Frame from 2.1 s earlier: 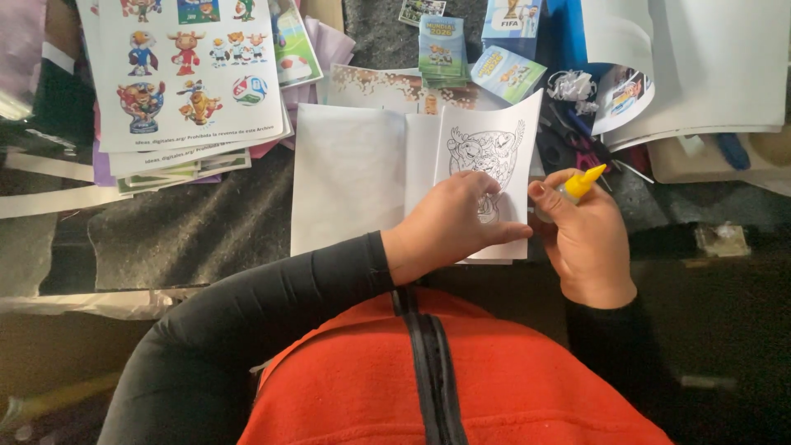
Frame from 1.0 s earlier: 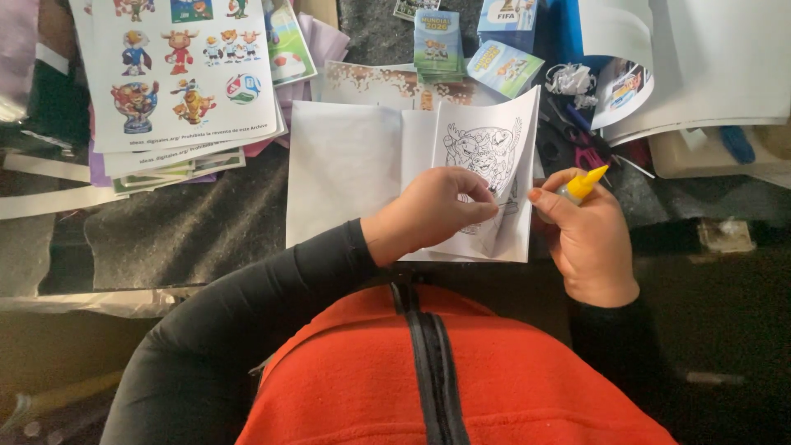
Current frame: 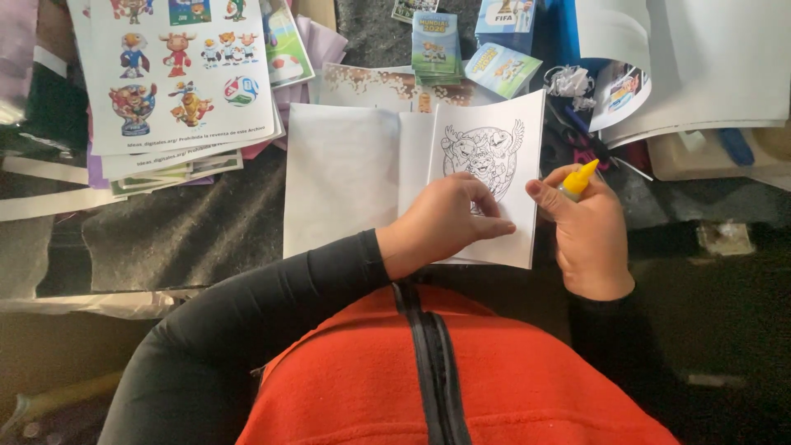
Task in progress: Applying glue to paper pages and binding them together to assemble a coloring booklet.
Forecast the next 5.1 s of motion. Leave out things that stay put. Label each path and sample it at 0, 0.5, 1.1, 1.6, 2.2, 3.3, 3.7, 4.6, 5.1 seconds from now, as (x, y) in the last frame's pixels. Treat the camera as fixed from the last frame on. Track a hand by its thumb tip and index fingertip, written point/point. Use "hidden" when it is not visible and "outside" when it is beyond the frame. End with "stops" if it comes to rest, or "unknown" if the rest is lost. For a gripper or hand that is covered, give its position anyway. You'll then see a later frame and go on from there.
glue bottle with yellow nozzle: (570, 190) (567, 191) (565, 192) (564, 192) (577, 194) (578, 181) (543, 163) (532, 153) (523, 156)
left hand: (509, 231)/(487, 223) (515, 224)/(491, 205) (518, 225)/(495, 211) (519, 224)/(490, 210) (493, 210)/(489, 215) (339, 215)/(337, 191) (305, 216)/(281, 180) (304, 208)/(291, 169) (304, 206)/(301, 172)
right hand: (533, 186)/(546, 185) (542, 186)/(544, 181) (539, 188)/(540, 185) (535, 190)/(537, 187) (540, 189)/(545, 184) (540, 186)/(545, 160) (505, 172)/(512, 134) (494, 164)/(505, 122) (489, 166)/(502, 126)

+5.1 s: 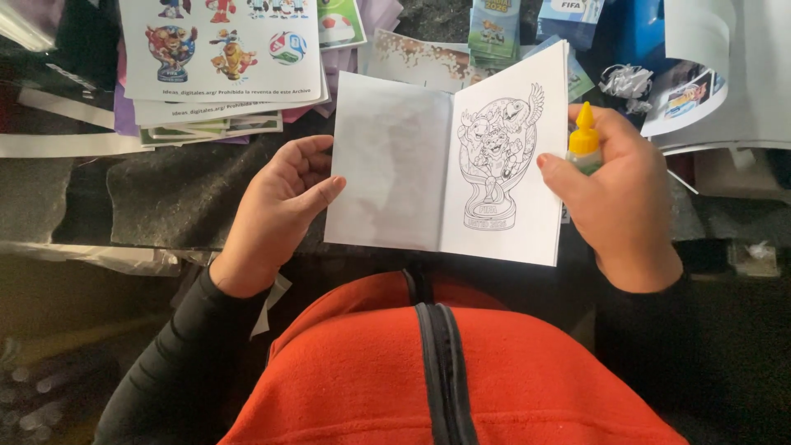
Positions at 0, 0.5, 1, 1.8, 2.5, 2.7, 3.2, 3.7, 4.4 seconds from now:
left hand: (341, 179)/(339, 143) (344, 182)/(339, 142) (343, 183)/(335, 141) (344, 185)/(326, 138) (345, 185)/(317, 132) (344, 185)/(317, 133) (421, 262)/(411, 220) (432, 265)/(435, 240) (433, 268)/(438, 249)

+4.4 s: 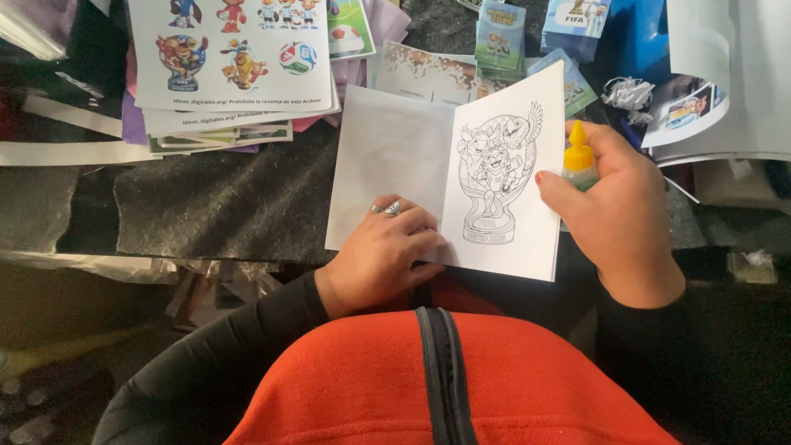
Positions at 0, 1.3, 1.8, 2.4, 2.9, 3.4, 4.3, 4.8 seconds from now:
glue bottle with yellow nozzle: (580, 168) (572, 159) (568, 159) (569, 161) (574, 159) (578, 153) (558, 151) (552, 152)
left hand: (435, 270)/(439, 251) (434, 261)/(434, 240) (435, 257)/(432, 241) (432, 261)/(434, 243) (434, 267)/(433, 239) (473, 210)/(455, 171) (504, 223)/(469, 154) (502, 222)/(467, 152)
right hand: (544, 176)/(559, 134) (539, 170)/(559, 126) (533, 170)/(555, 124) (536, 172)/(557, 128) (532, 161)/(551, 132) (532, 153)/(543, 127) (518, 153)/(521, 130) (515, 154)/(514, 133)

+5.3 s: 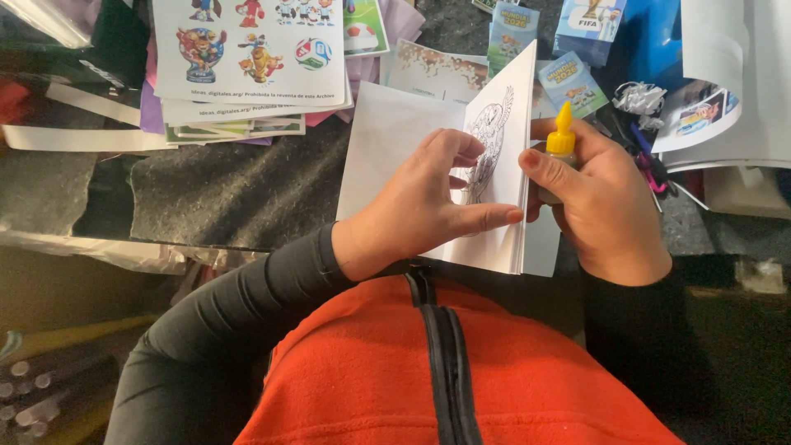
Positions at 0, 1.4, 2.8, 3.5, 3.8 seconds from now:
glue bottle with yellow nozzle: (560, 153) (566, 157) (580, 164) (591, 168) (600, 170)
left hand: (510, 221)/(477, 152) (442, 190)/(445, 177) (434, 226)/(448, 180) (426, 213)/(442, 177) (428, 220)/(443, 177)
right hand: (532, 151)/(521, 132) (530, 159)/(522, 139) (547, 164)/(542, 146) (557, 165)/(551, 145) (560, 165)/(563, 146)

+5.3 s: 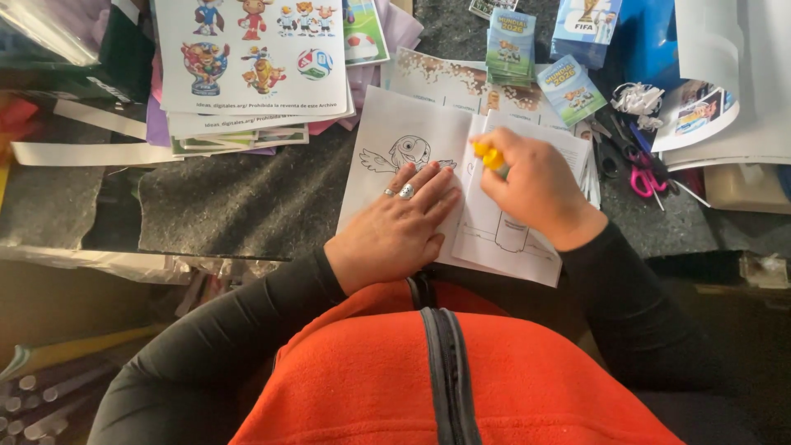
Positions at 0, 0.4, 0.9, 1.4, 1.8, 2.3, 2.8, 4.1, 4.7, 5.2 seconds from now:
glue bottle with yellow nozzle: (497, 162) (493, 153) (480, 217) (478, 274) (542, 177) (521, 131) (518, 101) (502, 99) stops
left hand: (435, 238)/(454, 191) (445, 253)/(450, 180) (451, 269)/(451, 173) (450, 267)/(449, 182) (451, 268)/(474, 203) (451, 273)/(472, 209) (450, 253)/(452, 192) (442, 241)/(448, 183) stops
right hand: (483, 174)/(476, 145) (482, 160)/(476, 124) (470, 222)/(461, 187) (469, 278)/(457, 256) (520, 191)/(529, 164) (507, 138)/(516, 125) (493, 107)/(512, 98) (479, 102)/(501, 94) (478, 97)/(507, 99) (479, 94)/(505, 96)

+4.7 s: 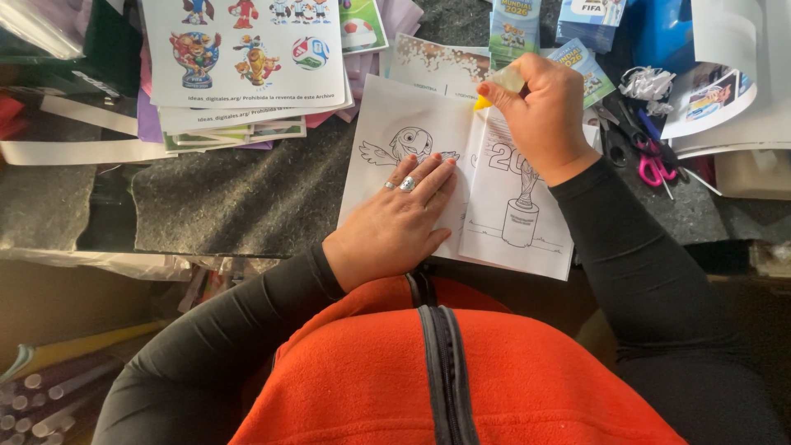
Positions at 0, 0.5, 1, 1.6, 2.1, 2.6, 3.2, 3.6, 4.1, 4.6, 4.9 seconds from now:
white coloring booklet: (463, 177) (464, 176) (465, 174) (464, 171) (467, 166) stops
glue bottle with yellow nozzle: (503, 84) (504, 83) (500, 108) (495, 136) (493, 154) (495, 160) (488, 183) (490, 193) (488, 188) (486, 197) (485, 198)
left hand: (444, 235)/(449, 175) (444, 236)/(450, 177) (436, 219)/(447, 177) (435, 212)/(447, 169) (426, 205)/(443, 166) (427, 237)/(436, 221) (430, 253)/(436, 233) stops
right hand: (478, 84)/(509, 85) (480, 80)/(507, 82) (478, 105)/(510, 105) (472, 136)/(505, 135) (470, 158)/(502, 154) (470, 166)/(502, 161) (465, 188)/(492, 182) (464, 202)/(493, 195) (464, 193)/(493, 186) (463, 202)/(493, 195) (463, 201)/(490, 197)

